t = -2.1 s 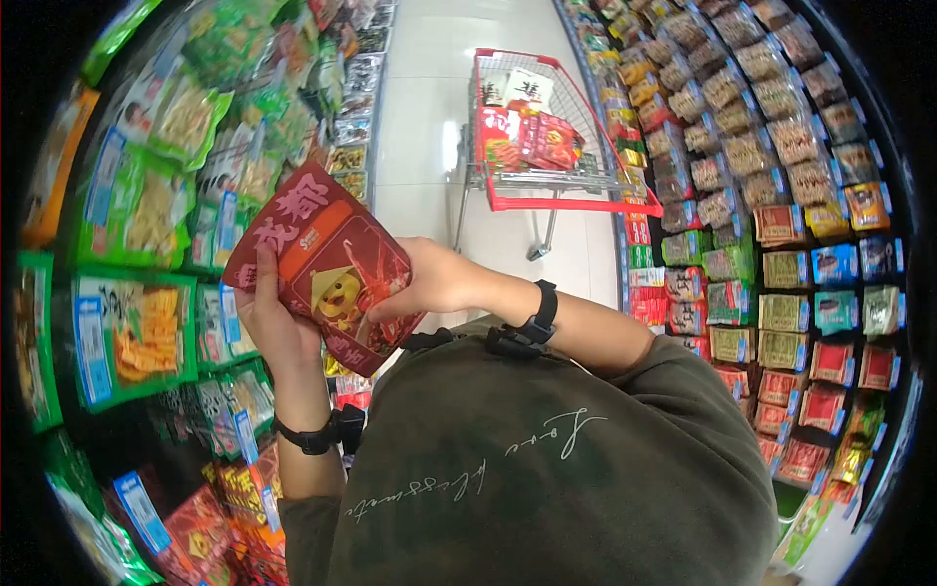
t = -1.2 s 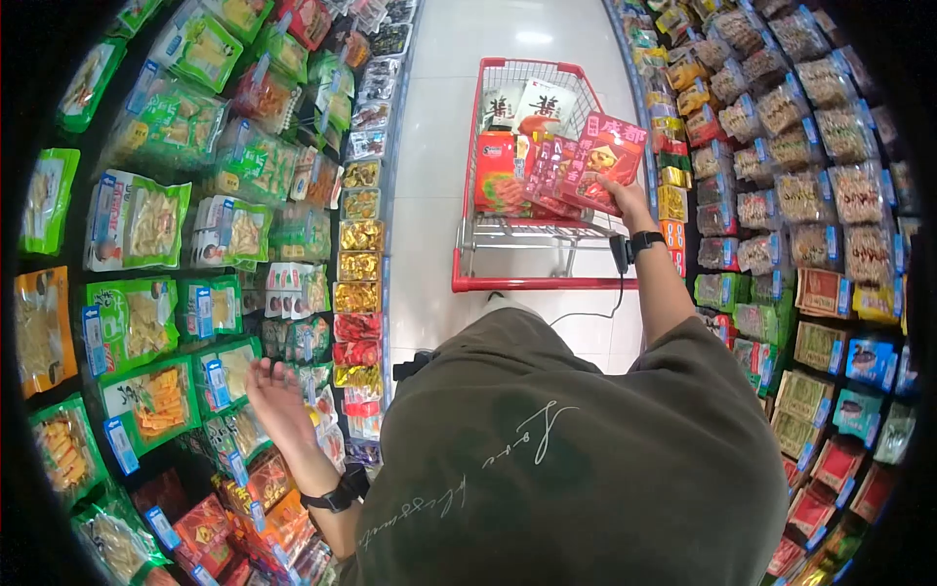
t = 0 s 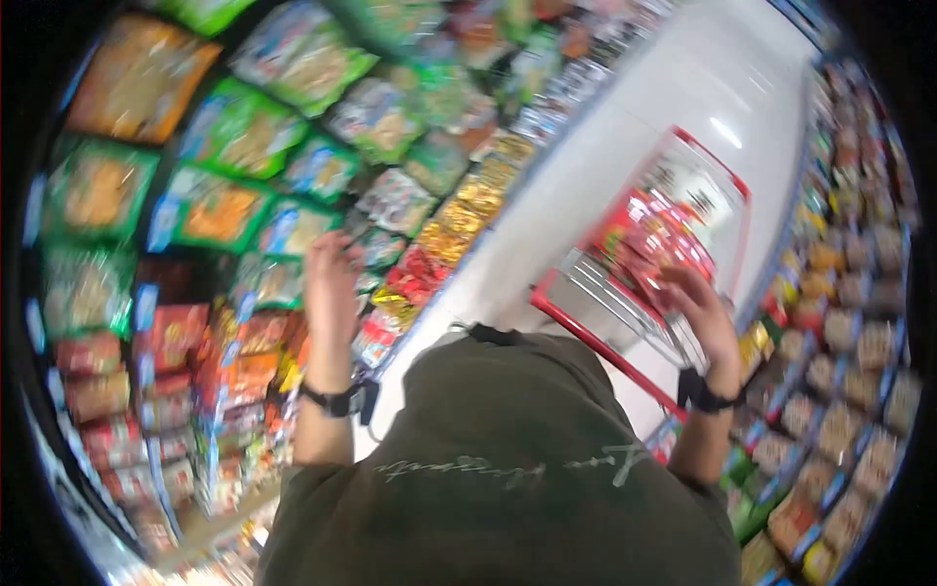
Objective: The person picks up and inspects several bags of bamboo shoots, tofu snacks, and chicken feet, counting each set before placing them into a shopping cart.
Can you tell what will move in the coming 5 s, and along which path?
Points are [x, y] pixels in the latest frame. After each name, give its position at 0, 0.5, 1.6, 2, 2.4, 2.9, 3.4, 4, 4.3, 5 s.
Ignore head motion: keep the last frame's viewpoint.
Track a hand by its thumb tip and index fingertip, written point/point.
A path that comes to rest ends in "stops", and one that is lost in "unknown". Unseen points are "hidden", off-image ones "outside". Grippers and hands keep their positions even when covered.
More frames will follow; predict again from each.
green bags of orange bamboo shoots: [217, 211] [217, 211] [210, 204] [210, 216] [213, 230] [216, 234] [256, 228] [346, 160] [400, 141] [490, 143]
left hand: [331, 242]/[335, 236] [224, 244]/[211, 247] [224, 217]/[219, 212] [222, 243]/[215, 236] [227, 260]/[220, 250] [231, 266]/[221, 250] [253, 266]/[246, 240] [329, 196]/[350, 174] [352, 188]/[392, 165] [463, 176]/[460, 156]
right hand: [670, 289]/[663, 275] [437, 268]/[425, 252] [284, 190]/[293, 187] [277, 185]/[283, 183] [267, 209]/[266, 194] [230, 239]/[231, 211] [272, 235]/[269, 209] [352, 197]/[410, 143] [432, 173]/[458, 142] [717, 155]/[679, 129]

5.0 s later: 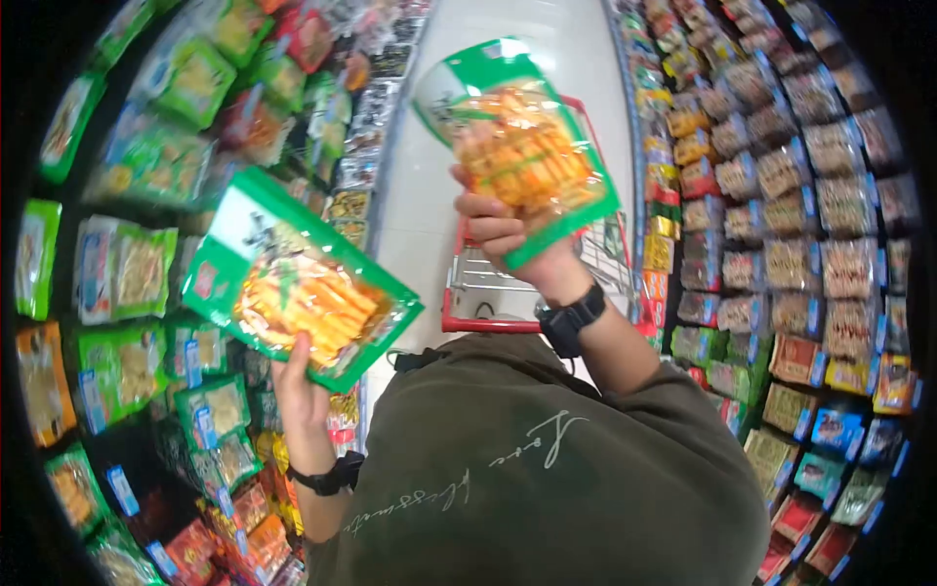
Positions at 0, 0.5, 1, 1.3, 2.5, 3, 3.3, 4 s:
green bags of orange bamboo shoots: [303, 286] [383, 230] [381, 230] [363, 229] [316, 260] [321, 260] [326, 259] [310, 256]
left hand: [299, 336]/[288, 308] [378, 299]/[357, 271] [335, 273]/[349, 260] [323, 276]/[338, 261] [284, 317]/[282, 295] [293, 311]/[292, 289] [301, 311]/[291, 286] [270, 318]/[282, 295]
right hand: [514, 166]/[459, 172] [477, 212]/[467, 182] [445, 233]/[439, 209] [443, 219]/[440, 198] [515, 154]/[477, 146] [509, 177]/[456, 160] [410, 249]/[406, 202] [405, 259]/[393, 228]

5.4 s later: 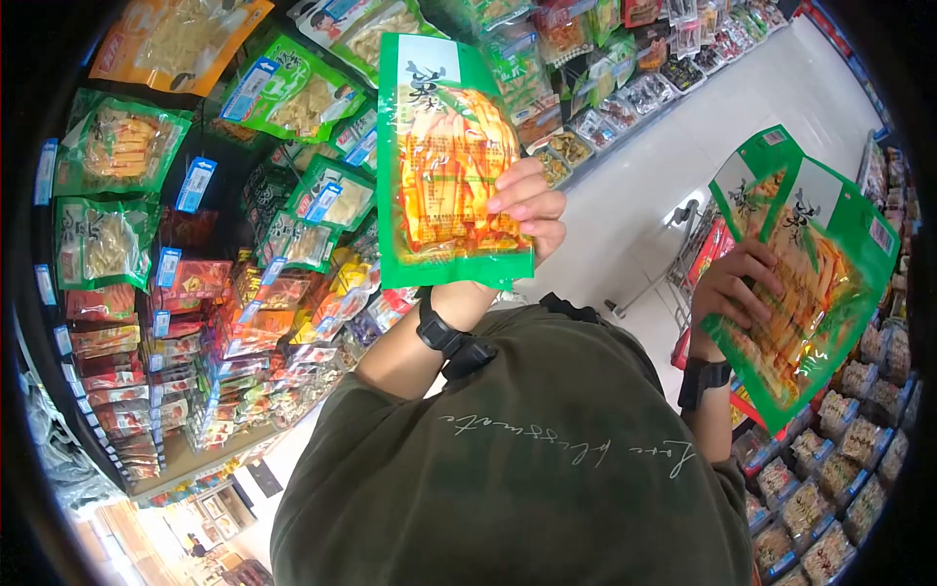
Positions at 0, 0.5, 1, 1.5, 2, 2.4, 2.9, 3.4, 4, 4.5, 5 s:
red shopping cart: [706, 278] [706, 278] [706, 278] [706, 278] [706, 278] [706, 278] [706, 278] [706, 278] [706, 278] [777, 296] [752, 277]
green bags of orange bamboo shoots: [451, 164] [573, 174] [617, 203] [652, 226] [655, 245] [650, 249] [669, 239] [749, 296] [756, 274] [724, 245] [724, 245]
left hand: [507, 170]/[497, 187] [546, 166]/[561, 170] [563, 182]/[586, 188] [600, 209]/[616, 208] [637, 253]/[649, 232] [645, 250]/[638, 221] [687, 221]/[675, 198] [624, 210]/[620, 218] [524, 200]/[533, 204] [490, 212]/[502, 214] [387, 162]/[391, 156]
right hand: [771, 261]/[776, 262] [780, 273]/[759, 245] [677, 250]/[685, 210] [745, 242]/[708, 239] [719, 228]/[706, 242] [716, 247]/[697, 233] [704, 265]/[704, 233] [759, 305]/[767, 303] [760, 276]/[766, 281] [682, 346]/[683, 339] [654, 338]/[672, 333]

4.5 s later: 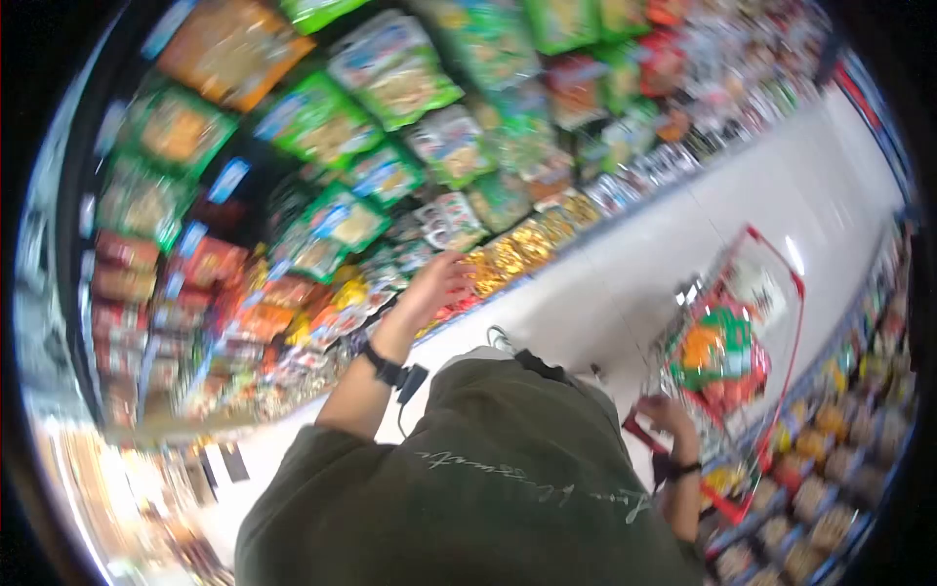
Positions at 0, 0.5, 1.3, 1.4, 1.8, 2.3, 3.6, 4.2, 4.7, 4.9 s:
red shopping cart: [720, 366] [713, 350] [678, 283] [679, 281] [694, 258] stops
light green tofu snack bags: [322, 125] [322, 125] [323, 123] [329, 122] [327, 120] [324, 129] [400, 184] [470, 170] [519, 186] [517, 181]
light green tofu snack bags: hidden hidden hidden hidden hidden hidden [429, 151] [524, 161] [734, 194] [740, 205]
left hand: [451, 254]/[467, 258] [379, 198]/[384, 193] [312, 147]/[290, 139] [319, 147]/[294, 142] [322, 142]/[310, 130] [310, 151]/[298, 130] [350, 176]/[385, 155] [445, 178]/[461, 152] [469, 191]/[494, 171] [461, 187]/[491, 170]
right hand: [638, 414]/[641, 407] [604, 400]/[625, 398] [581, 241]/[600, 247] [580, 238]/[600, 240] [359, 136]/[366, 111] [315, 144]/[330, 112] [422, 148]/[450, 140] [539, 163]/[552, 152] [711, 195]/[674, 181] [731, 200]/[699, 177]

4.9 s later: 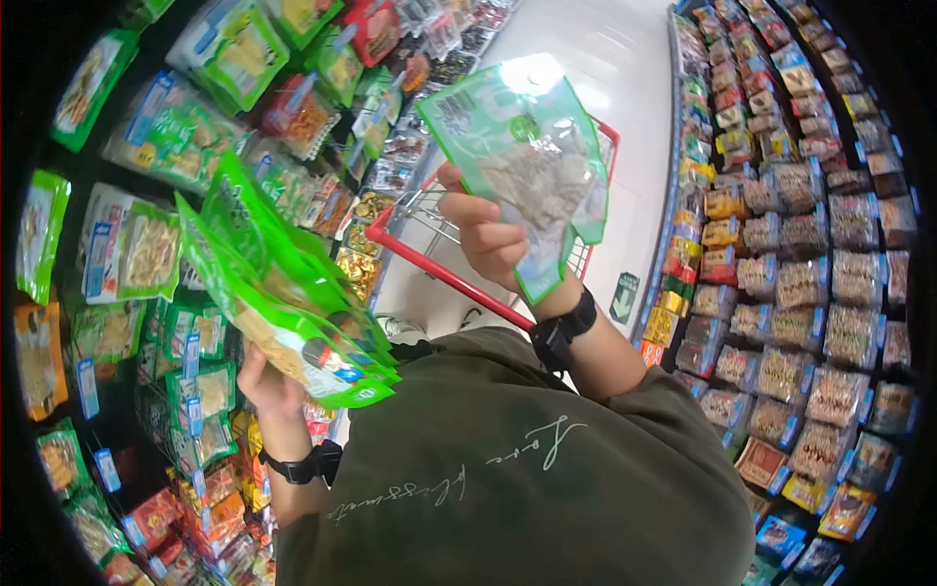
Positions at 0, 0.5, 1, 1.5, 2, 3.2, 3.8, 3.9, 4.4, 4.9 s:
light green tofu snack bags: [290, 293] [293, 238] [293, 237] [297, 235] [280, 227] [193, 303] [253, 267] [259, 263] [267, 254] [272, 253]
light green tofu snack bags: [524, 168] [473, 151] [330, 238] [375, 185] [404, 133] [468, 128] [459, 120] [460, 121] [395, 153] [327, 209]
left hand: [251, 352]/[262, 301] [278, 298]/[260, 255] [310, 255]/[278, 231] [284, 253]/[293, 224] [269, 252]/[273, 231] [202, 306]/[221, 271] [221, 284]/[247, 250] [230, 278]/[256, 248] [241, 256]/[267, 232] [276, 252]/[267, 233]
right hand: [509, 167]/[457, 174] [459, 158]/[429, 150] [374, 219]/[381, 201] [406, 178]/[406, 162] [442, 144]/[437, 117] [462, 141]/[429, 146] [444, 140]/[405, 144] [443, 140]/[402, 148] [419, 136]/[371, 126] [389, 183]/[382, 160]

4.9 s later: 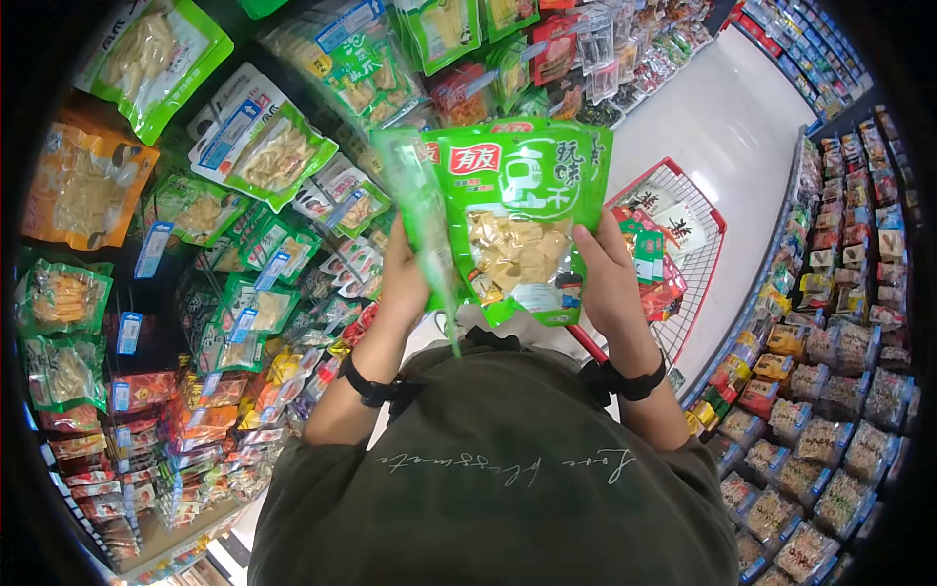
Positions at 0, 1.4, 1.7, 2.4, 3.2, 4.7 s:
light green tofu snack bags: [432, 227] [405, 222] [404, 237] [417, 231] [533, 244] [453, 193]
light green tofu snack bags: [524, 223] [707, 250] [660, 237] [683, 289] [674, 303] [674, 303]
left hand: [440, 229]/[433, 206] [387, 240]/[433, 218] [400, 241]/[440, 222] [411, 238]/[445, 217] [511, 224]/[509, 214] [444, 228]/[428, 183]
right hand: [579, 226]/[574, 200] [689, 251]/[676, 241] [679, 254]/[668, 235] [687, 302]/[689, 301] [560, 266]/[533, 224] [645, 242]/[649, 209]

